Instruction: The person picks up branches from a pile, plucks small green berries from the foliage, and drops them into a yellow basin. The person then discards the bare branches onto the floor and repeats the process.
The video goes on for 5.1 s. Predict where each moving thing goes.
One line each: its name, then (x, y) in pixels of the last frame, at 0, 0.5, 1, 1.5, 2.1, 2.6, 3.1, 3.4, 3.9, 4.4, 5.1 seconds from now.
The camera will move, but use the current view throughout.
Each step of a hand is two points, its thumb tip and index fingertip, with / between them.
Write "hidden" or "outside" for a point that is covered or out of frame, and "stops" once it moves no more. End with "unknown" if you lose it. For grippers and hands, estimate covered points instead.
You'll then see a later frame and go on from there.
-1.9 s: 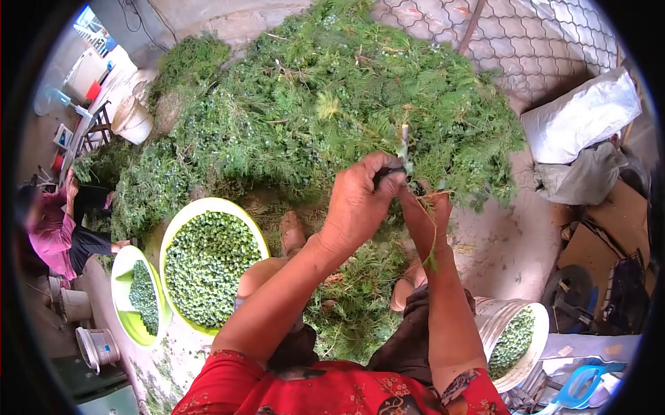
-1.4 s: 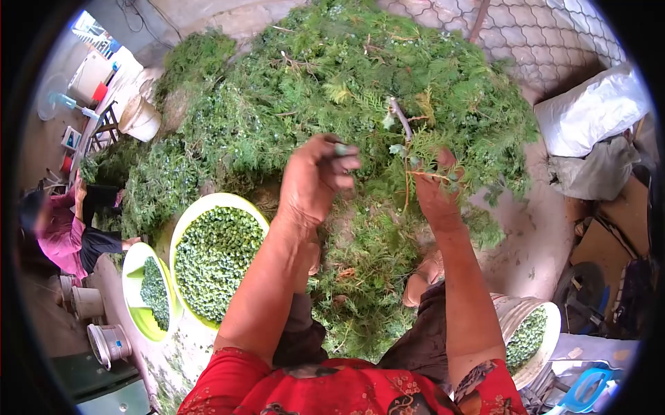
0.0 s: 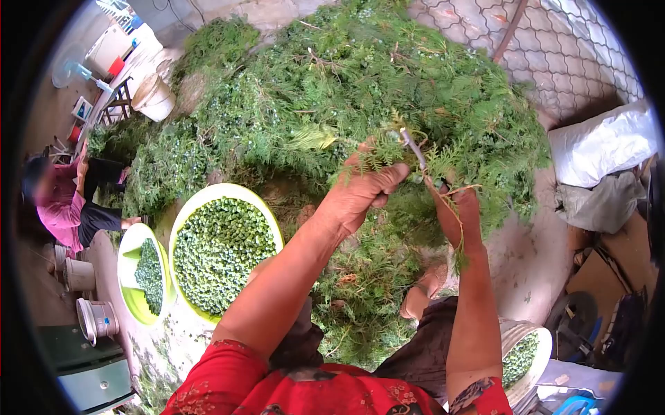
leafy cypress branch: (421, 171) (424, 191) (429, 176) (430, 178) (438, 179) (442, 188) (441, 184) (438, 201) (411, 216) (410, 193) (419, 180)
handful of green berries: hidden (372, 182) hidden hidden (393, 197) (380, 194) (367, 191) (250, 214) hidden hidden hidden
left hand: (401, 166)/(395, 147) (387, 155)/(386, 169) (413, 190)/(412, 186) (423, 182)/(418, 179) (398, 170)/(416, 180) (409, 181)/(408, 176) (360, 163)/(391, 163) (243, 198)/(255, 204) (233, 216)/(234, 210) (395, 187)/(393, 180) (407, 193)/(406, 196)
right hand: (440, 187)/(439, 186) (439, 187)/(439, 191) (436, 180)/(437, 180) (441, 184)/(438, 183) (441, 169)/(443, 169) (419, 187)/(420, 180) (446, 167)/(445, 163) (426, 188)/(433, 179) (428, 196)/(419, 184) (418, 192)/(416, 186) (424, 183)/(419, 170)

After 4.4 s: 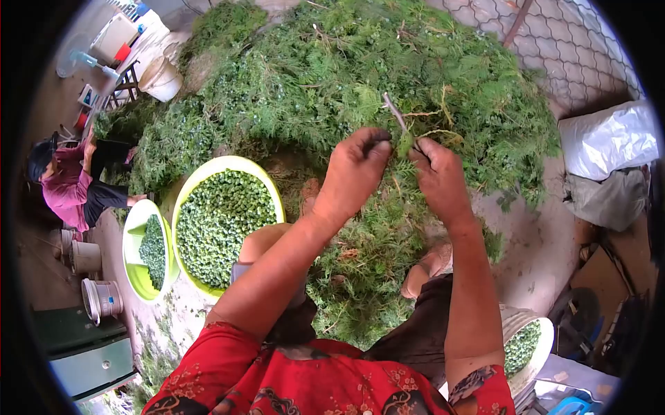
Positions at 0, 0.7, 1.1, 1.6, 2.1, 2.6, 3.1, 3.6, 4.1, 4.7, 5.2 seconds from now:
leafy cypress branch: (407, 156) (418, 145) (426, 152) (423, 145) (441, 156) (421, 163) (448, 166) (424, 168) (390, 179) (378, 185) (399, 181)
handful of green berries: hidden hidden hidden hidden hidden hidden (373, 189) (348, 160) hidden hidden hidden
left hand: (391, 147)/(390, 142) (404, 154)/(404, 159) (405, 161)/(407, 148) (392, 142)/(405, 144) (404, 147)/(417, 148) (380, 145)/(377, 147) (378, 162)/(377, 163) (337, 144)/(363, 141) (360, 158)/(371, 149) (341, 155)/(347, 150) (277, 205)/(276, 192)
right hand: (415, 154)/(414, 149) (422, 147)/(418, 134) (432, 134)/(432, 131) (431, 133)/(432, 136) (449, 135)/(451, 121) (432, 130)/(432, 135) (471, 124)/(466, 126) (441, 128)/(436, 129) (379, 156)/(381, 157) (376, 160)/(378, 161) (420, 139)/(419, 140)

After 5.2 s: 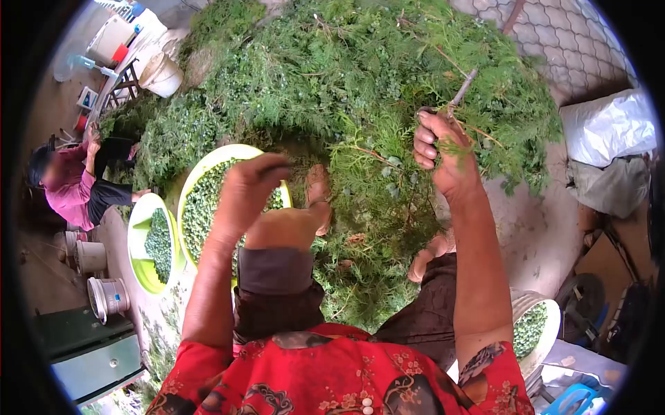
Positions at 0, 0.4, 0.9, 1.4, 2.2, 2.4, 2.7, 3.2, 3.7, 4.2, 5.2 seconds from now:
leafy cypress branch: (405, 156) (420, 154) (426, 158) (426, 154) (435, 154) (438, 155) (429, 143) (441, 151) (426, 150) (416, 142) (422, 136)
handful of green berries: hidden hidden hidden hidden (347, 142) (386, 192) (384, 195) (379, 200) (307, 186) (240, 174) hidden
left hand: (286, 182)/(284, 169) (404, 162)/(395, 156) (417, 176)/(413, 165) (411, 155)/(409, 153) (354, 130)/(357, 138) (393, 159)/(396, 175) (416, 159)/(411, 179) (393, 174)/(398, 165) (412, 162)/(407, 158) (241, 159)/(246, 147) (440, 170)/(441, 177)
right hand: (424, 115)/(423, 117) (429, 115)/(430, 120) (444, 114)/(445, 120) (448, 114)/(453, 122) (464, 109)/(471, 118) (471, 108)/(478, 117) (459, 107)/(465, 115) (480, 108)/(485, 117) (453, 105)/(461, 117) (446, 101)/(453, 111) (439, 101)/(440, 109)

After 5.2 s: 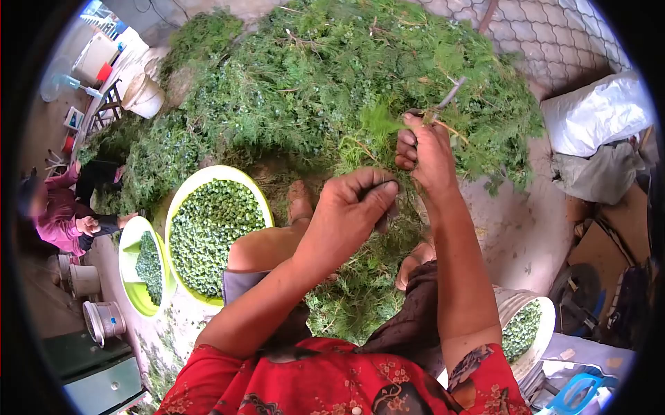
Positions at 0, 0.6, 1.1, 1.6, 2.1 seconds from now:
leafy cypress branch: (391, 150) (383, 159) (396, 172) (402, 166) (390, 164)
left hand: (406, 187)/(407, 193) (452, 252)/(452, 259) (373, 205)/(370, 186) (407, 277)/(411, 263) (382, 190)/(377, 177)
right hand: (406, 113)/(408, 120) (403, 119)/(406, 123) (421, 121)/(431, 134) (441, 117)/(449, 131) (419, 117)/(422, 124)

